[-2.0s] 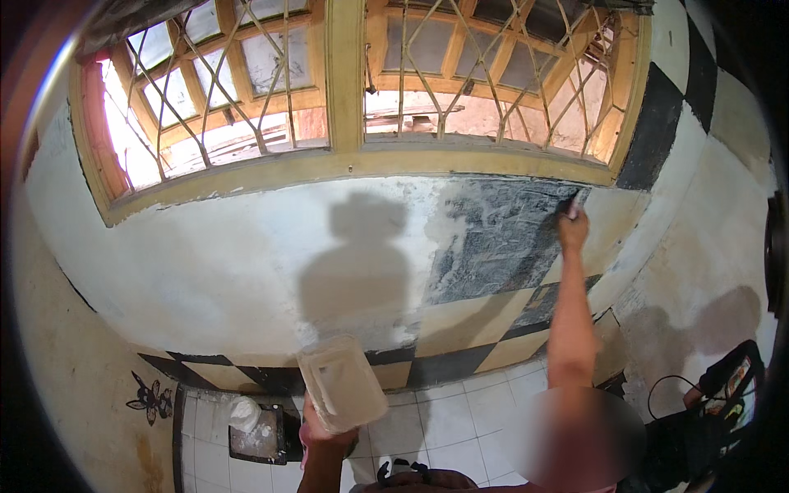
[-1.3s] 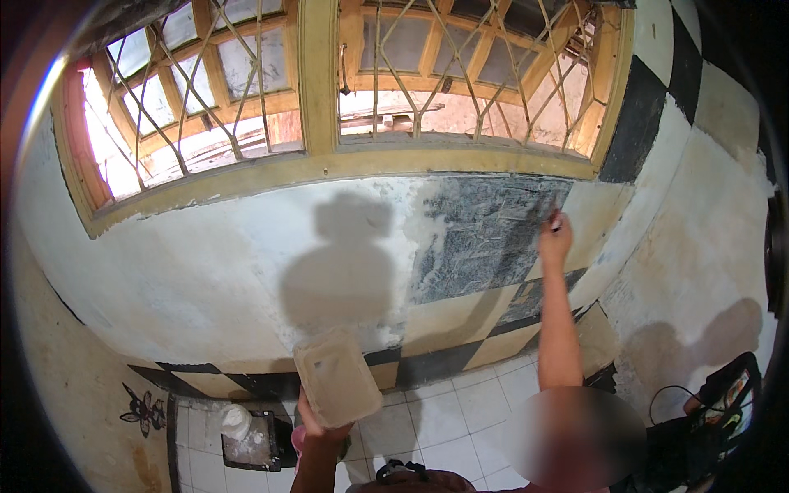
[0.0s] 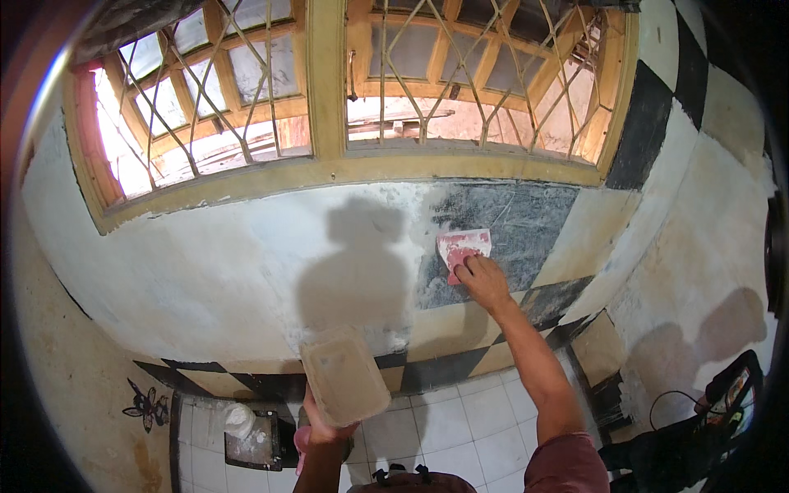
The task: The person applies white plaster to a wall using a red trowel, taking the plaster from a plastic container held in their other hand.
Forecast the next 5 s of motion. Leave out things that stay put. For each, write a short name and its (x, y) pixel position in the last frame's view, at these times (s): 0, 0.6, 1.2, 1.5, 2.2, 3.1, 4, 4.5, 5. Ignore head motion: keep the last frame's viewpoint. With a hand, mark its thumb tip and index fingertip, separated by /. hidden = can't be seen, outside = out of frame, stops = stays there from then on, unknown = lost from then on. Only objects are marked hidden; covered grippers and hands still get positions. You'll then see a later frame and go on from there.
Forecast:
red plastic trowel: (464, 249) (458, 230) (542, 202) (343, 241) (467, 260) (454, 250) (520, 269) (436, 228) (443, 262)
rectangular plastic plaster container: (345, 376) (353, 373) (343, 382) (341, 381) (340, 381) (345, 380) (344, 387) (329, 398) (332, 393)
left hand: (313, 375)/(336, 356) (318, 376)/(344, 359) (310, 379)/(330, 361) (313, 379)/(330, 362) (310, 380)/(328, 365) (313, 380)/(336, 362) (312, 387)/(333, 369) (297, 399)/(315, 381) (300, 393)/(321, 375)
right hand: (465, 274)/(465, 269) (455, 259)/(453, 251) (522, 208)/(533, 199) (340, 261)/(348, 260) (467, 288)/(466, 284) (452, 276)/(449, 268) (505, 277)/(512, 273) (431, 260)/(434, 257) (449, 293)/(445, 286)

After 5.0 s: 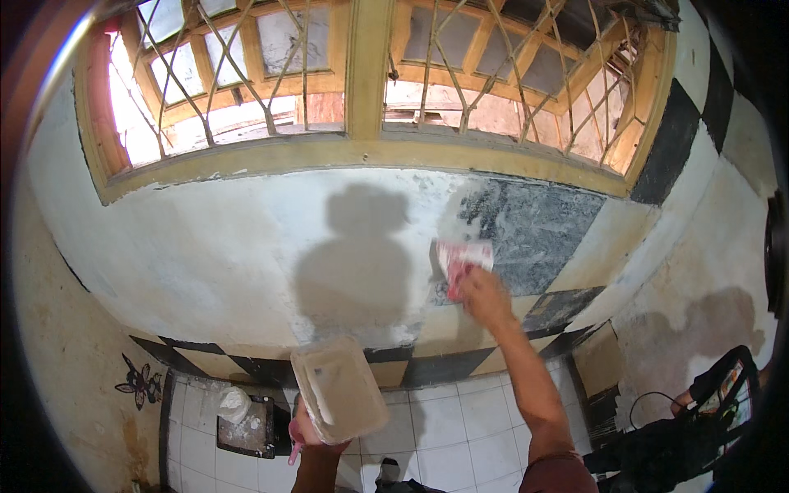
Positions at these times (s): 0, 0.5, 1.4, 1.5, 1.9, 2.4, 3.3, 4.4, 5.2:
red plastic trowel: (465, 260) (454, 292) (478, 225) (454, 279) (513, 308) (420, 303) (540, 283) (506, 290) (459, 216)
rectangular plastic plaster container: (340, 389) (345, 386) (353, 387) (357, 387) (346, 391) (339, 396) (340, 397) (332, 388) (321, 392)
left hand: (306, 387)/(330, 369) (313, 387)/(335, 369) (321, 387)/(343, 369) (327, 388)/(349, 369) (316, 395)/(334, 377) (307, 400)/(327, 383) (308, 406)/(327, 385) (302, 388)/(325, 371) (311, 407)/(312, 377)
right hand: (468, 292)/(465, 285) (460, 308)/(455, 301) (466, 257)/(470, 251) (445, 295)/(449, 292) (504, 311)/(508, 308) (413, 324)/(417, 314) (530, 296)/(534, 292) (503, 312)/(506, 309) (452, 249)/(451, 243)

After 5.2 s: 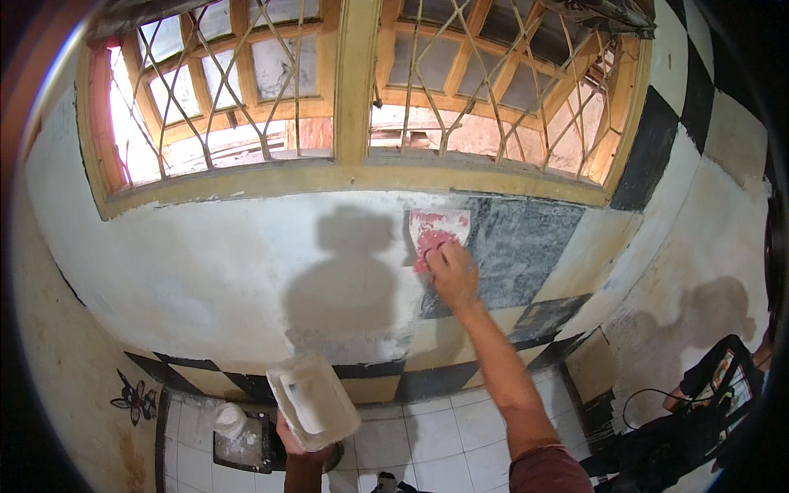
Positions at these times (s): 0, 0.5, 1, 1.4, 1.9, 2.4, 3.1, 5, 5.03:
red plastic trowel: (438, 232) (458, 266) (486, 281) (551, 227) (371, 260) (399, 253) (463, 253) (555, 248) (549, 242)
rectangular plastic plaster container: (313, 402) (333, 392) (330, 384) (298, 392) (243, 398) (264, 384) (314, 373) (315, 397) (317, 398)
left hand: (304, 415)/(304, 388) (299, 395)/(322, 379) (295, 384)/(319, 365) (264, 389)/(286, 371) (213, 396)/(233, 379) (236, 384)/(256, 371) (284, 372)/(305, 358) (295, 399)/(306, 379) (293, 398)/(307, 378)
right hand: (432, 264)/(431, 258) (457, 286)/(453, 277) (494, 297)/(491, 289) (542, 233)/(549, 228) (355, 264)/(355, 263) (379, 267)/(384, 260) (458, 282)/(457, 276) (542, 259)/(545, 252) (532, 253)/(536, 246)

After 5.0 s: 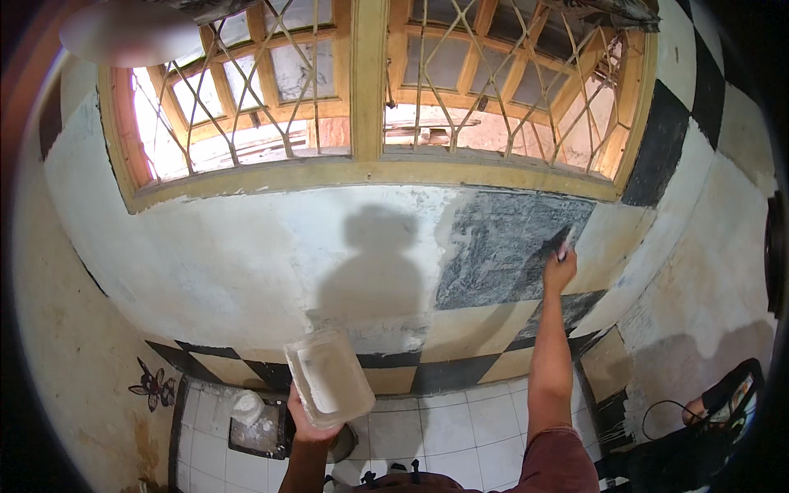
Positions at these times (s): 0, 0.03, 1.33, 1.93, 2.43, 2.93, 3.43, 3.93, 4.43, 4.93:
red plastic trowel: (566, 243) (560, 236) (412, 363) (402, 356) (426, 337) (442, 244) (407, 229) (382, 235) (483, 211) (383, 226)
rectangular plastic plaster container: (329, 378) (331, 379) (381, 369) (389, 370) (381, 364) (365, 376) (342, 382) (310, 375) (274, 374) (263, 372)
left hand: (310, 379)/(322, 361) (308, 378)/(323, 360) (352, 362)/(382, 349) (355, 363)/(384, 353) (351, 358)/(376, 344) (358, 385)/(368, 359) (364, 403)/(340, 368) (315, 384)/(310, 359) (264, 379)/(272, 358) (238, 377)/(257, 361)
right hand: (554, 253)/(557, 247) (543, 247)/(547, 240) (413, 354)/(408, 353) (410, 341)/(402, 339) (446, 337)/(438, 332) (435, 268)/(439, 265) (397, 254)/(400, 246) (383, 256)/(382, 244) (463, 223)/(468, 217) (364, 257)/(367, 243)

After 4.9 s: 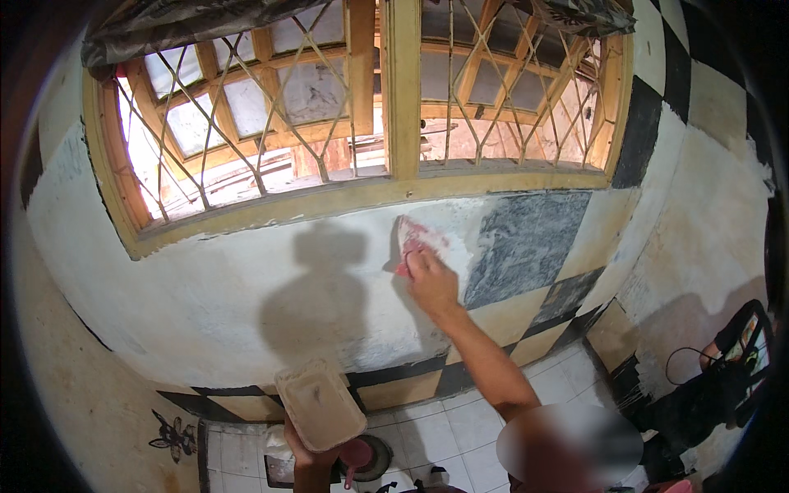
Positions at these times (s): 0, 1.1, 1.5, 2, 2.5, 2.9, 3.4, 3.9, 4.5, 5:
red plastic trowel: (417, 240) (470, 226) (560, 214) (401, 247) (414, 231) (441, 230) (472, 215) (382, 311) (388, 372) (383, 368)
rectangular plastic plaster container: (320, 404) (354, 386) (348, 392) (320, 398) (307, 402) (322, 395) (332, 397) (343, 387) (367, 376) (376, 379)
left hand: (297, 415)/(310, 395) (326, 391)/(345, 375) (358, 405)/(344, 385) (307, 409)/(315, 385) (305, 414)/(298, 388) (293, 397)/(312, 380) (307, 400)/(321, 381) (339, 399)/(337, 372) (334, 370)/(357, 353) (344, 369)/(374, 355)
right hand: (403, 272)/(405, 259) (469, 251)/(467, 245) (547, 219)/(552, 216) (388, 266)/(396, 258) (414, 264)/(406, 258) (443, 258)/(434, 251) (464, 216)/(467, 214) (393, 304)/(394, 298) (394, 354)/(399, 358) (383, 351)/(387, 358)

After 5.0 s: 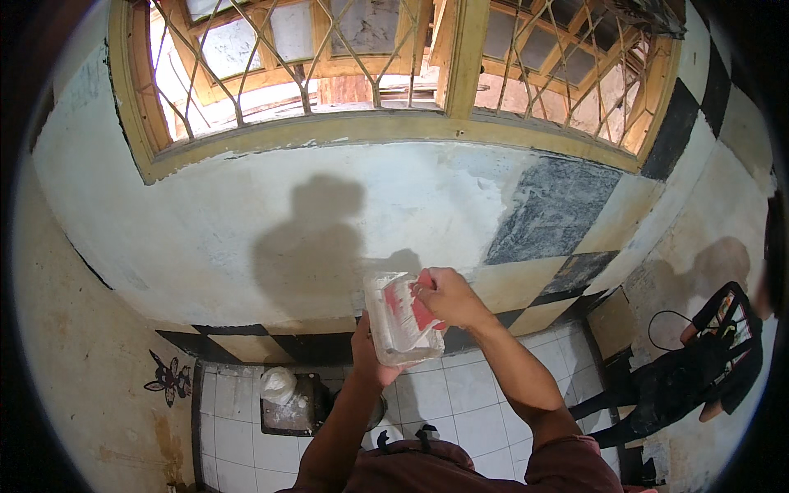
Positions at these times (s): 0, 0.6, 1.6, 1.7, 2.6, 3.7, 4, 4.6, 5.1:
red plastic trowel: (412, 308) (416, 309) (442, 280) (447, 268) (437, 184) (520, 171) (382, 170) (463, 204) (489, 178)
rectangular plastic plaster container: (403, 319) (415, 318) (403, 299) (400, 298) (357, 320) (326, 340) (311, 345) (324, 342) (347, 333)
left hand: (372, 305)/(404, 294) (385, 305)/(415, 297) (372, 292)/(398, 276) (371, 291)/(397, 276) (321, 321)/(351, 302) (313, 351)/(324, 328) (318, 366)/(307, 335) (359, 367)/(326, 331) (381, 363)/(346, 326)
right hand: (414, 290)/(417, 298) (420, 288)/(416, 295) (461, 277)/(453, 275) (465, 271)/(458, 267) (426, 209)/(427, 195) (504, 179)/(512, 179) (380, 183)/(389, 174) (455, 222)/(456, 209) (474, 209)/(475, 195)

